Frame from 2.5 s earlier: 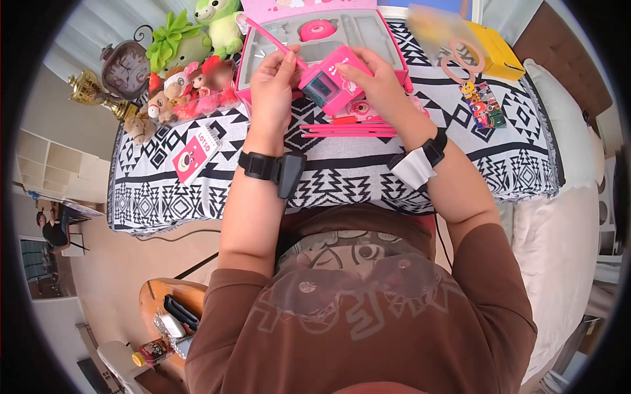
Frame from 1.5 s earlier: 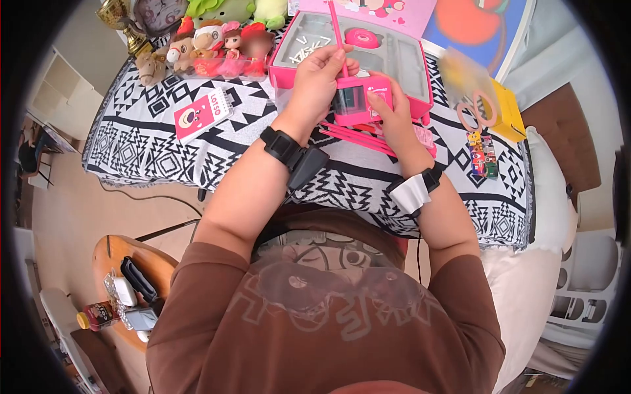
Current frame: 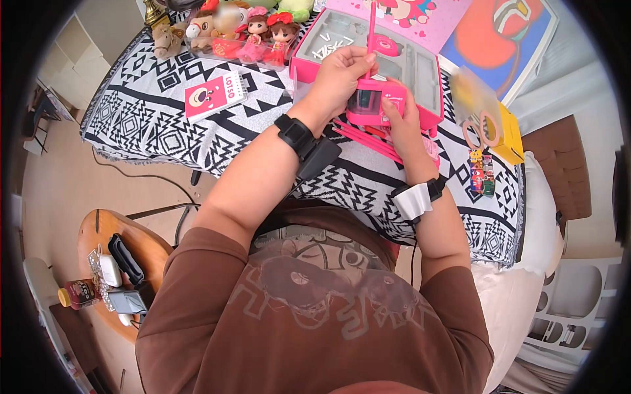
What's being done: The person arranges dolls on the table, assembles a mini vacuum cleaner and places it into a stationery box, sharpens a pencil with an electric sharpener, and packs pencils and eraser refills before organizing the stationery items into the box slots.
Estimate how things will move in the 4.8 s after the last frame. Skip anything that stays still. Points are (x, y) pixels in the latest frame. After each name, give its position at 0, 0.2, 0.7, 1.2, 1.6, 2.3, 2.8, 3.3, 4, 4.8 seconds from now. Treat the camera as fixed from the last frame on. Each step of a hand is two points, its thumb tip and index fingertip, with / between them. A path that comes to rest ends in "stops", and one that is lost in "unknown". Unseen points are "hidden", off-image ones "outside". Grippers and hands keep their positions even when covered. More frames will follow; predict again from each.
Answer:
pink electric pencil sharpener: (378, 102) (377, 103) (390, 100) (392, 101) (389, 100) (388, 100) (436, 84) (417, 64) (379, 62) (374, 67)
pink pencil: (372, 34) (369, 35) (369, 36) (369, 36) (369, 35) (356, 35) (341, 30) stops
left hand: (372, 55)/(376, 55) (374, 58)/(371, 59) (374, 52)/(382, 53) (379, 59)/(382, 55) (379, 57)/(380, 52) (363, 45)/(368, 43) (344, 38)/(352, 36) (344, 40)/(353, 41) stops
right hand: (382, 98)/(388, 81) (382, 99)/(388, 81) (395, 96)/(403, 79) (394, 99)/(402, 82) (392, 98)/(400, 81) (392, 98)/(400, 81) (441, 85)/(450, 75) (426, 63)/(438, 58) (395, 57)/(404, 63) (387, 64)/(407, 57)

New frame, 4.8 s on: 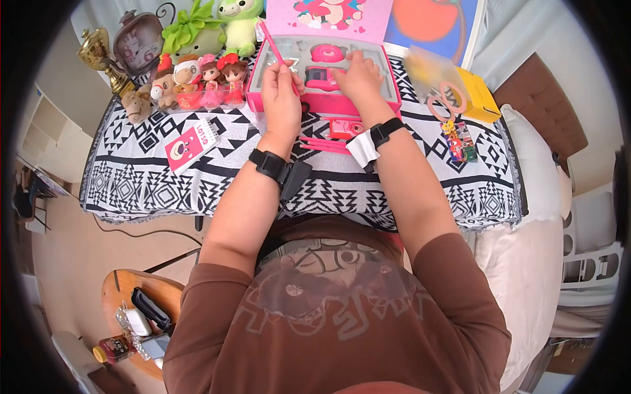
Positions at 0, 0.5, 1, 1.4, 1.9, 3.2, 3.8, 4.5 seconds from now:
pink cartoon pencil sleeve: (347, 129) (347, 129) (347, 129) (388, 133) (391, 126) (380, 98) (367, 79) (363, 75)
pink pencil: (278, 57) (296, 57) (315, 57) (380, 103) (432, 95) hidden hidden hidden
pink pencil: (347, 118) (347, 118) (347, 118) (347, 118) (347, 118) (347, 118) (365, 118) (378, 114)
right hand: (333, 71)/(350, 58) (351, 111)/(355, 103) (360, 134)/(359, 114) (394, 94)/(386, 91) (457, 93)/(442, 90) (428, 84)/(425, 82) (373, 118)/(370, 115) (374, 117)/(373, 116)

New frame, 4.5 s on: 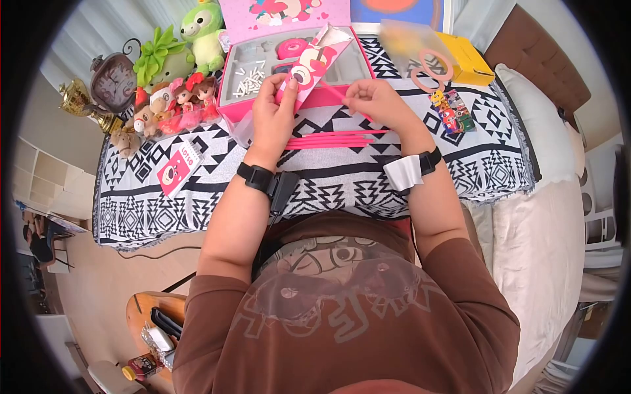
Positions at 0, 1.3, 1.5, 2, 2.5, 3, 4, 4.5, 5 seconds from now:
pink cartoon pencil sleeve: (314, 64) (325, 74) (329, 79) (337, 88) (335, 86) (320, 75) (313, 71) (294, 60) (320, 69)
pink pencil: (347, 100) (414, 47) (411, 59) (403, 70) (377, 70) hidden hidden hidden hidden
pink pencil: (343, 132) (343, 132) (343, 132) (343, 132) (343, 132) (343, 132) (331, 116) (359, 85) (415, 55)
pink pencil: (329, 138) (329, 138) (329, 138) (329, 138) (329, 138) (329, 138) (323, 120) (337, 84) (408, 89)
left hand: (294, 83)/(292, 79) (298, 85)/(300, 82) (301, 88)/(302, 84) (311, 93)/(309, 91) (309, 92)/(307, 90) (300, 84)/(298, 84) (292, 81)/(292, 81) (275, 78)/(279, 77) (293, 82)/(294, 82)
right hand: (345, 104)/(346, 103) (425, 55)/(422, 46) (444, 62)/(425, 56) (435, 56)/(417, 63) (394, 56)/(390, 58) (379, 66)/(375, 68) (333, 128)/(336, 119) (341, 92)/(344, 93) (410, 55)/(405, 62)

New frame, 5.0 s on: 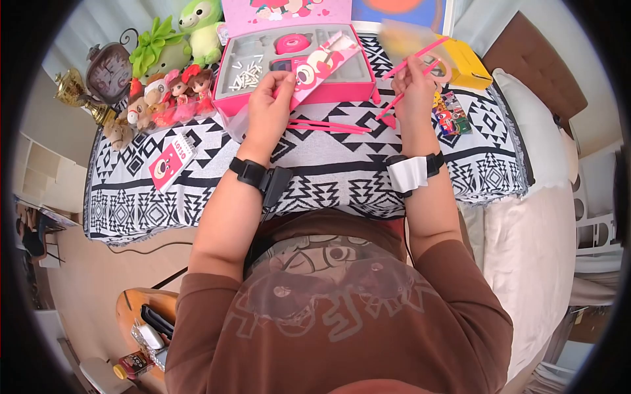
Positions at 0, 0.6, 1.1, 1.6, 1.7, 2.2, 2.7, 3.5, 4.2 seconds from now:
pink cartoon pencil sleeve: (320, 65) (333, 86) (334, 86) (334, 85) (335, 85) (334, 85) (332, 82) (339, 93) (335, 86)
pink pencil: (415, 56) (405, 63) (390, 67) (382, 69) (377, 71) (365, 73) hidden hidden hidden
pink pencil: (406, 90) (402, 92) (402, 89) (405, 90) (402, 90) (396, 91) (395, 93) (400, 76) (370, 69)
left hand: (291, 77)/(292, 77) (310, 89)/(307, 87) (311, 89)/(308, 87) (310, 89)/(307, 88) (310, 88)/(307, 87) (308, 87)/(306, 86) (308, 87)/(304, 87) (316, 94)/(313, 94) (312, 89)/(308, 89)
right hand: (411, 55)/(406, 62) (397, 60)/(394, 60) (395, 56)/(391, 56) (398, 56)/(395, 58) (389, 59)/(389, 60) (376, 64)/(377, 67) (423, 57)/(397, 58) (417, 51)/(401, 60) (386, 58)/(387, 63)

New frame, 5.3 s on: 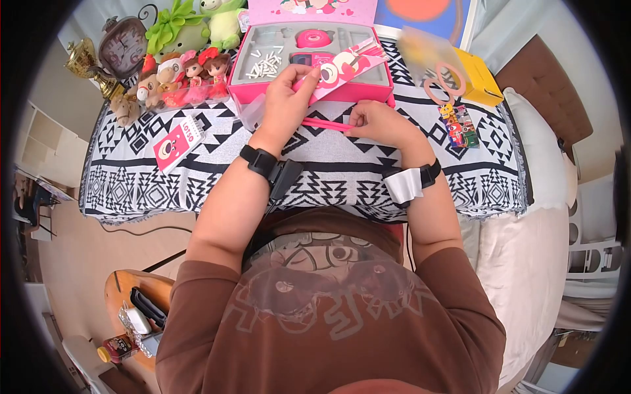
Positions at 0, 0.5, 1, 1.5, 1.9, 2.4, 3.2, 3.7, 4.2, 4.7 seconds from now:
pink cartoon pencil sleeve: (342, 67) (342, 67) (342, 66) (342, 67) (342, 68) (345, 71) (353, 92) stops
pair of pink pencils: (333, 125) (351, 100) (377, 79) (388, 77) (396, 83) (420, 89) (441, 83) (431, 80) (428, 80) (422, 80)
left hand: (317, 73)/(316, 74) (317, 73)/(316, 73) (317, 72)/(316, 73) (317, 72)/(316, 74) (318, 73)/(316, 74) (320, 75)/(318, 77) (333, 91)/(328, 90) unknown
right hand: (350, 136)/(355, 126) (359, 109)/(354, 101) (390, 73)/(389, 67) (400, 70)/(398, 60) (415, 66)/(413, 67) (454, 73)/(442, 70) (482, 86)/(469, 78) (463, 73)/(453, 70) (462, 73)/(452, 69) (453, 68)/(441, 65)

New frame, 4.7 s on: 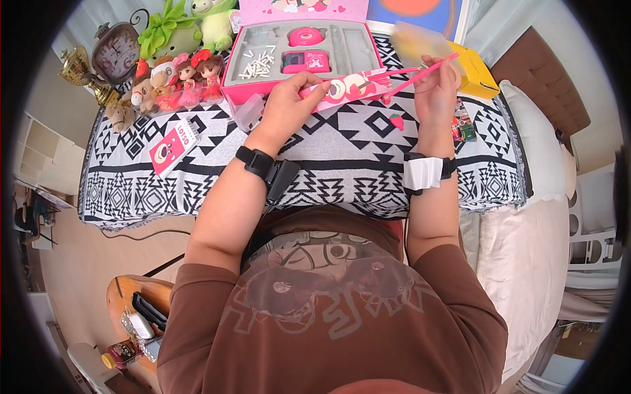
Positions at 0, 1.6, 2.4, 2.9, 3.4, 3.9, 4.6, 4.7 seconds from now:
pink cartoon pencil sleeve: (347, 87) (347, 87) (346, 81) (345, 79) (345, 78) (347, 86) (356, 76) (356, 76)
pair of pink pencils: (416, 74) (403, 67) (389, 61) (377, 60) hidden hidden hidden hidden
left hand: (327, 88)/(321, 88) (327, 87)/(321, 87) (326, 84)/(319, 84) (327, 84)/(321, 81) (326, 84)/(319, 81) (332, 93)/(325, 85) (322, 81)/(314, 66) (323, 81)/(315, 66)
right hand: (447, 61)/(435, 58) (421, 60)/(429, 52) (413, 59)/(422, 46) (388, 65)/(395, 46) (369, 76)/(375, 52) (363, 75)/(375, 65) (389, 61)/(392, 61) (390, 61)/(393, 63)

